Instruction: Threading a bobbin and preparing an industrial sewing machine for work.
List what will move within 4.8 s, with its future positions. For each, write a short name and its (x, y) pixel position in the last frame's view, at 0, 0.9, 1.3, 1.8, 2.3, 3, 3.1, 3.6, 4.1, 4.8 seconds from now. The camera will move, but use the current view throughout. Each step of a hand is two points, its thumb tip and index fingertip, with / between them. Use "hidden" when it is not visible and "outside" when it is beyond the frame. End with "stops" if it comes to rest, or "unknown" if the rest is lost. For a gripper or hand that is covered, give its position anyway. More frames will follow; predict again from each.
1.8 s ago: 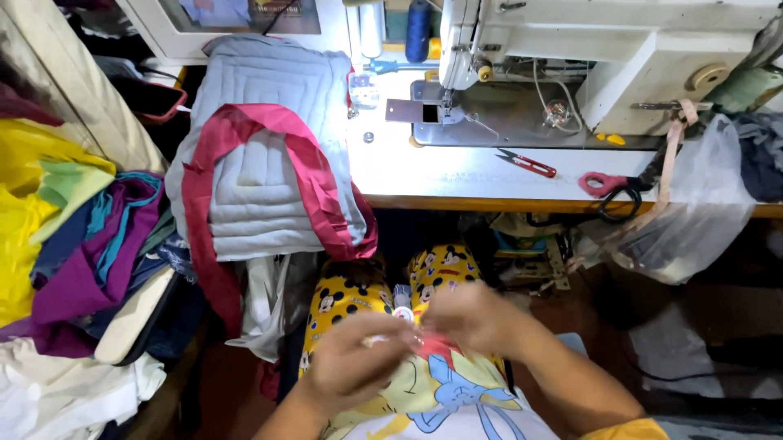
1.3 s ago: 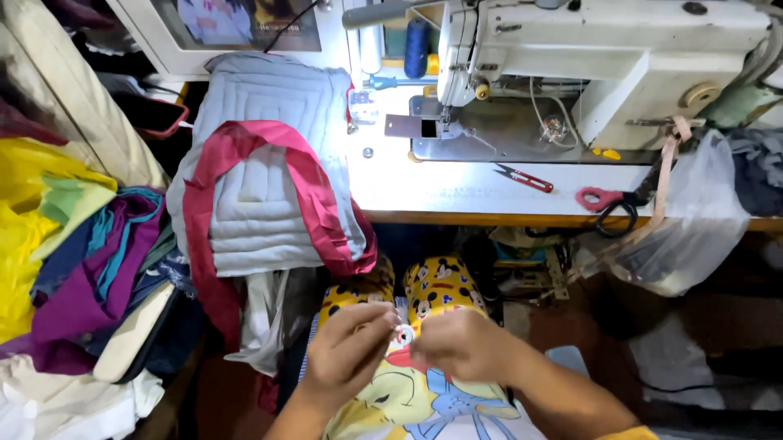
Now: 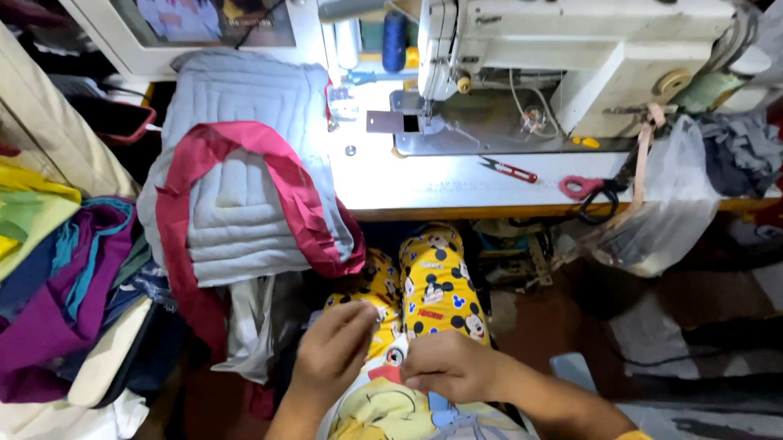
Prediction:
small metal bobbin: (377, 317) (394, 357) (402, 365) (351, 328) (312, 328) (379, 328) (410, 367) (411, 363) (407, 363) (388, 362)
left hand: (374, 335)/(376, 316) (383, 366)/(389, 354) (390, 382)/(398, 361) (352, 346)/(354, 327) (320, 349)/(313, 333) (379, 345)/(383, 337) (400, 371)/(406, 367) (404, 372)/(410, 360) (406, 368)/(404, 367) (390, 367)/(391, 355)
right hand: (408, 378)/(408, 382) (408, 337)/(403, 344) (403, 339)/(401, 332) (398, 372)/(393, 372) (380, 387)/(379, 386) (414, 372)/(410, 369) (426, 333)/(425, 333) (415, 334)/(417, 340) (416, 348)/(416, 352) (403, 367)/(409, 374)

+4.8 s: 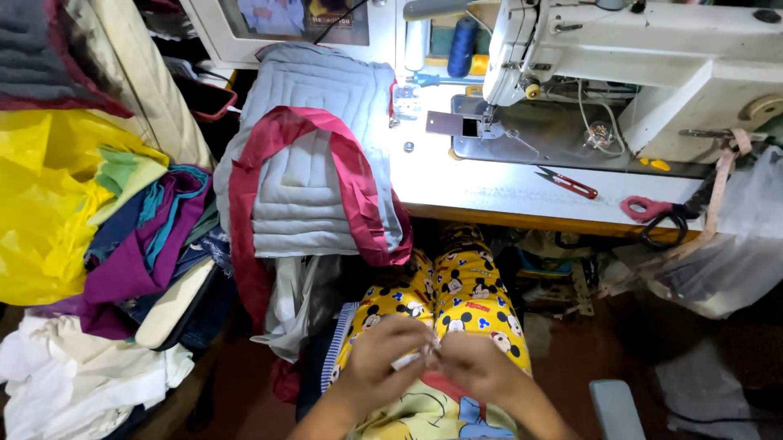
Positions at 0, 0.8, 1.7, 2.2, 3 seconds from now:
small metal bobbin: (431, 351) (455, 377) (495, 367) (506, 380) (408, 284)
left hand: (432, 356)/(434, 344) (447, 384)/(448, 375) (484, 374)/(489, 365) (490, 385)/(501, 374) (398, 304)/(402, 284)
right hand: (439, 363)/(444, 371) (470, 320)/(470, 324) (554, 324)/(531, 309) (510, 318)/(504, 312) (562, 379)/(511, 329)

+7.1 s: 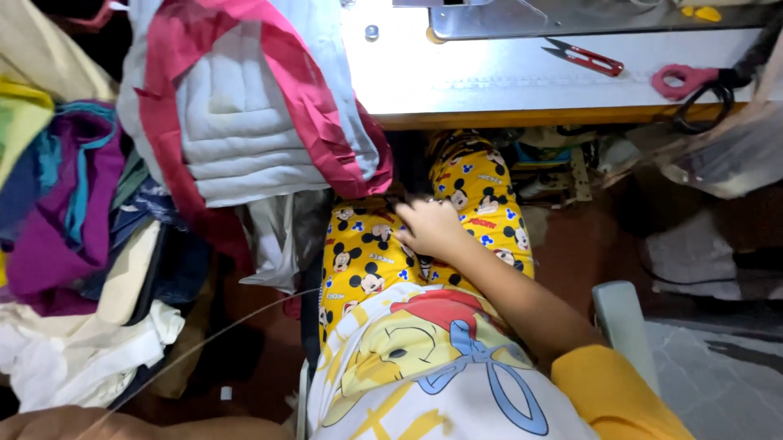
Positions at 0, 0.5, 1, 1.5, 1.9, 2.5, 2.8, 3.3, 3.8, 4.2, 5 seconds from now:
small metal bobbin: hidden hidden hidden (168, 377) (218, 355) (224, 358) (227, 358) (265, 339) (351, 276) (449, 244) (454, 237)
right hand: (396, 235)/(398, 210) (503, 204)/(505, 207) (429, 212)/(431, 194) (502, 218)/(513, 212) (430, 273)/(441, 256) (428, 235)/(429, 239) (506, 178)/(507, 179) unknown

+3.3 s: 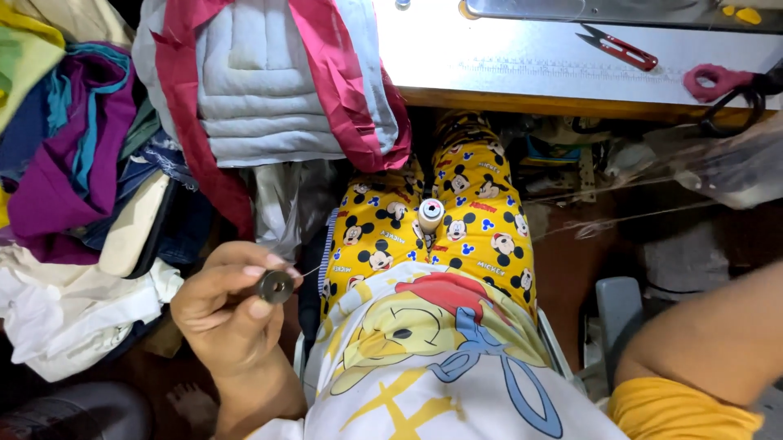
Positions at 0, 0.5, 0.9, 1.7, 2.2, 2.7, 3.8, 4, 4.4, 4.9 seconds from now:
small metal bobbin: (275, 287) (365, 235) (466, 213) (472, 206) (500, 242) (488, 241) (485, 240) (500, 254) (503, 259) (484, 241)
left hand: (267, 305)/(254, 274) (365, 255)/(358, 232) (468, 221)/(467, 204) (471, 218)/(476, 204) (491, 249)/(495, 239) (477, 252)/(489, 239) (478, 258)/(490, 243) (487, 265)/(494, 253) (491, 269)/(498, 258) (476, 264)/(484, 250)

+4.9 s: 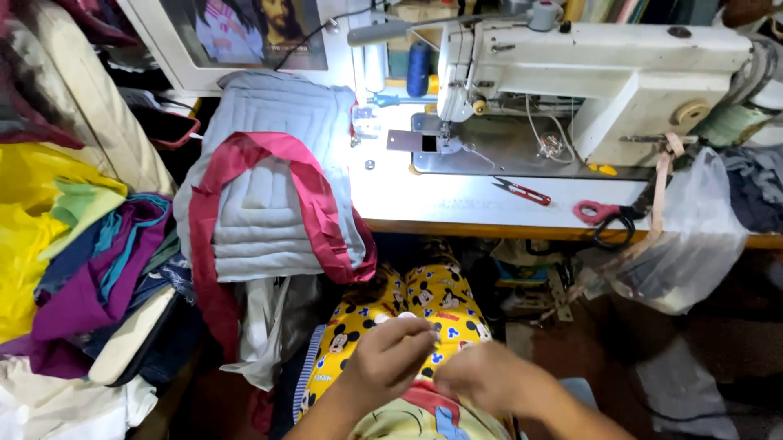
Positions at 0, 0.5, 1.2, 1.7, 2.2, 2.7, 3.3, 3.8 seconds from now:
small metal bobbin: (436, 332) (392, 316) (409, 319) (436, 325) (467, 312) (470, 350) (469, 326) (463, 370)
left hand: (431, 352)/(436, 340) (393, 324)/(387, 309) (403, 317)/(402, 304) (437, 336)/(427, 305) (452, 341)/(455, 337) (455, 342)/(457, 344) (457, 346)/(461, 349) (446, 337)/(449, 344)
right hand: (445, 370)/(451, 380) (440, 382)/(452, 384) (458, 325)/(443, 304) (445, 339)/(438, 319) (468, 322)/(467, 309) (477, 361)/(470, 342) (469, 339)/(466, 325) (467, 370)/(462, 359)

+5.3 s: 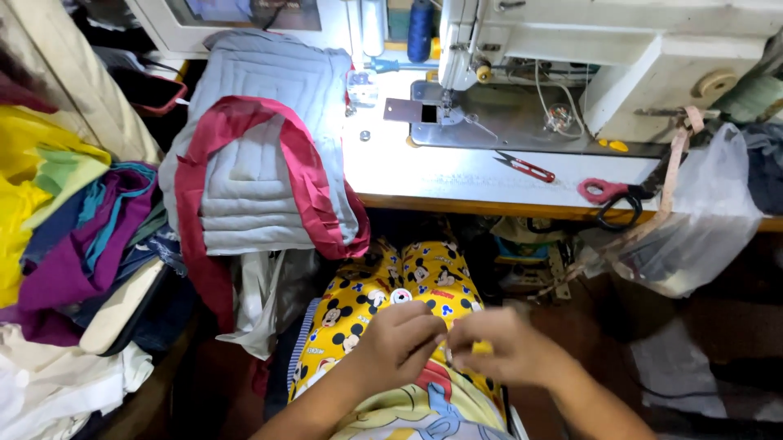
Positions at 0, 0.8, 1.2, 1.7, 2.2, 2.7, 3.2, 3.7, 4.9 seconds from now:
small metal bobbin: (449, 352) (450, 367) (457, 376) (476, 339) (465, 299) (453, 325) (459, 360) (476, 315) (475, 316)
left hand: (440, 334)/(445, 336) (440, 336)/(442, 340) (442, 339)/(445, 343) (452, 342)/(452, 346) (456, 329)/(457, 332) (450, 316)/(453, 320) (441, 317)/(441, 322) (449, 330)/(452, 334) (457, 336)/(458, 339)
right hand: (455, 356)/(452, 344) (459, 372)/(454, 358) (468, 379)/(461, 364) (480, 351)/(473, 334) (469, 309)/(466, 298) (459, 332)/(455, 325) (469, 362)/(463, 347) (478, 335)/(475, 316) (482, 340)/(476, 321)

